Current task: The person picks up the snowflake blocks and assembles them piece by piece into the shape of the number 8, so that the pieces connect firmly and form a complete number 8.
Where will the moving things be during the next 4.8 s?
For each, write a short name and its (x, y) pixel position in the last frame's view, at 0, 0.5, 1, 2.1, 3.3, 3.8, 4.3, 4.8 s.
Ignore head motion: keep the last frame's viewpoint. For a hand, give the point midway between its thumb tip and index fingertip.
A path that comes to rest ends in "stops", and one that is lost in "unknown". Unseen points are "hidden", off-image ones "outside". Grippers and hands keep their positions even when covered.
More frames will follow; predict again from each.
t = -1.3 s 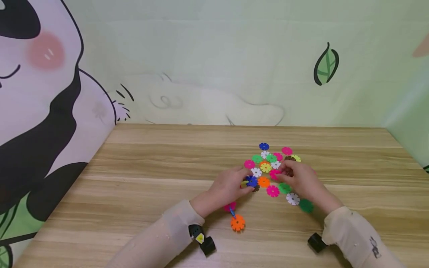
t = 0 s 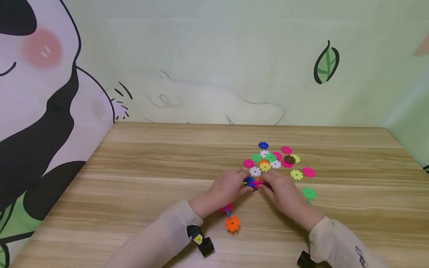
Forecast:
multicolored snowflake block chain: (229, 205) (238, 205) stops
yellow snowflake block: (296, 174) (296, 174) (296, 174) (297, 173) (265, 180) (263, 181) (261, 182) (260, 182)
right hand: (253, 182) (252, 179) (257, 175) (287, 171) (260, 174) (258, 175) (255, 176) (253, 176)

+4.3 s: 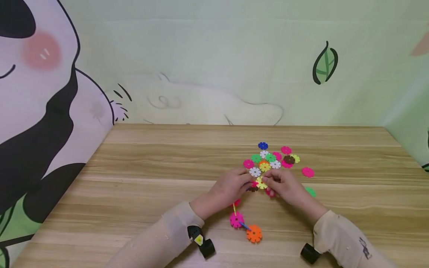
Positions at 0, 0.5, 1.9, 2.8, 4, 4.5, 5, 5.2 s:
multicolored snowflake block chain: (237, 205) (236, 205) (232, 207) (231, 206) (230, 207) (230, 208) (236, 213) (241, 214)
pink snowflake block: (253, 184) (253, 182) (244, 183) (244, 183) (244, 184) hidden hidden hidden
yellow snowflake block: (261, 182) (260, 182) (252, 181) (252, 182) (251, 183) (251, 182) (249, 180) (247, 179)
light green snowflake block: (283, 187) (283, 187) (283, 187) (274, 180) (258, 185) (255, 185) (256, 181) (255, 181)
right hand: (255, 176) (253, 177) (276, 185) (269, 178) (255, 185) (252, 181) (254, 177) (253, 177)

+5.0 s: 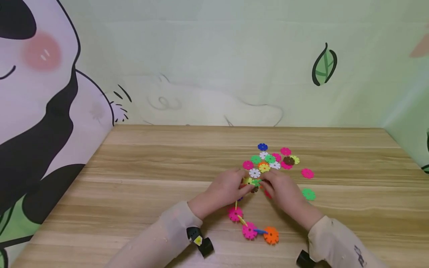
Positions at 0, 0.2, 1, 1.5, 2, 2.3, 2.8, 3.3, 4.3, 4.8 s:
pink snowflake block: (267, 194) (267, 194) (267, 194) (272, 192) (270, 189) (268, 180) (264, 182) (263, 182) (265, 180) (262, 182)
right hand: (253, 178) (252, 178) (264, 181) (264, 188) (264, 183) (263, 179) (259, 181) (259, 181) (263, 178) (255, 180)

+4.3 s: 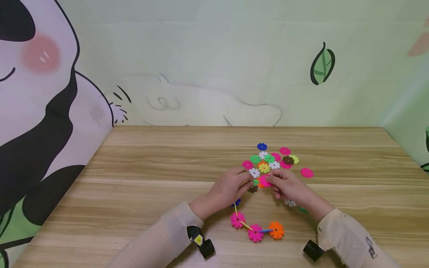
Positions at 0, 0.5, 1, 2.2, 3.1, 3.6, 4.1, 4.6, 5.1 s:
light green snowflake block: (255, 182) (254, 183) (248, 185) (243, 183) (242, 184) (242, 182) (243, 182) (242, 183) hidden
pink snowflake block: (265, 181) (261, 183) (257, 184) (252, 182) (250, 182) (249, 180) (251, 182) (249, 181) (244, 182)
orange snowflake block: (261, 186) (261, 186) (261, 186) (261, 186) (261, 183) (259, 184) (258, 185) (256, 182) (253, 184)
right hand: (262, 178) (254, 180) (252, 183) (255, 177) (258, 180) (257, 183) (253, 184) (252, 181) (249, 180)

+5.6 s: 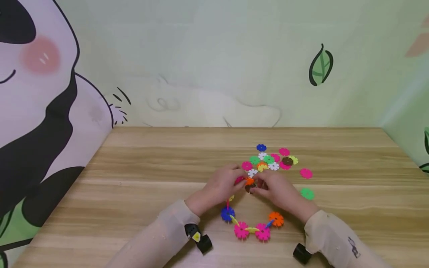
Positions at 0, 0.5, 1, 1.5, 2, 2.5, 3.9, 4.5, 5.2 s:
yellow snowflake block: (231, 198) (231, 197) (231, 197) (233, 199) (233, 199) hidden (223, 203) stops
orange snowflake block: (250, 182) (249, 180) (249, 181) (251, 183) (252, 182) (249, 180) (239, 179) stops
brown snowflake block: (251, 188) (253, 188) (259, 186) (260, 184) (259, 182) (256, 180) (245, 177) stops
right hand: (247, 183) (247, 184) (254, 177) (253, 175) (251, 173) (248, 171) (259, 191) (273, 189) (278, 194)

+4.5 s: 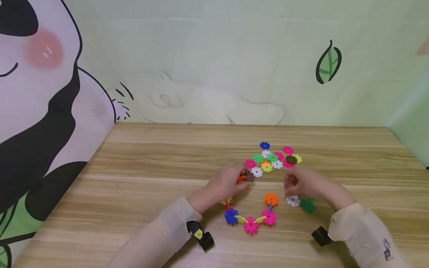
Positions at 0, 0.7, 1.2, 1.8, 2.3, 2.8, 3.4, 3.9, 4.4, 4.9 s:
pink snowflake block: (228, 207) (228, 207) (228, 207) (228, 207) (227, 207) (228, 207) (238, 212) stops
yellow snowflake block: (226, 201) (226, 201) (227, 201) (227, 201) (226, 202) (224, 201) (230, 206) stops
white snowflake block: (293, 200) (292, 199) (268, 180) (259, 179) (255, 175) (250, 175) (252, 177) (254, 180) (251, 177) (251, 178)
right hand: (277, 188) (281, 193) (263, 176) (253, 180) (251, 178) (261, 194) (258, 179) (257, 179) (261, 184) (261, 164)

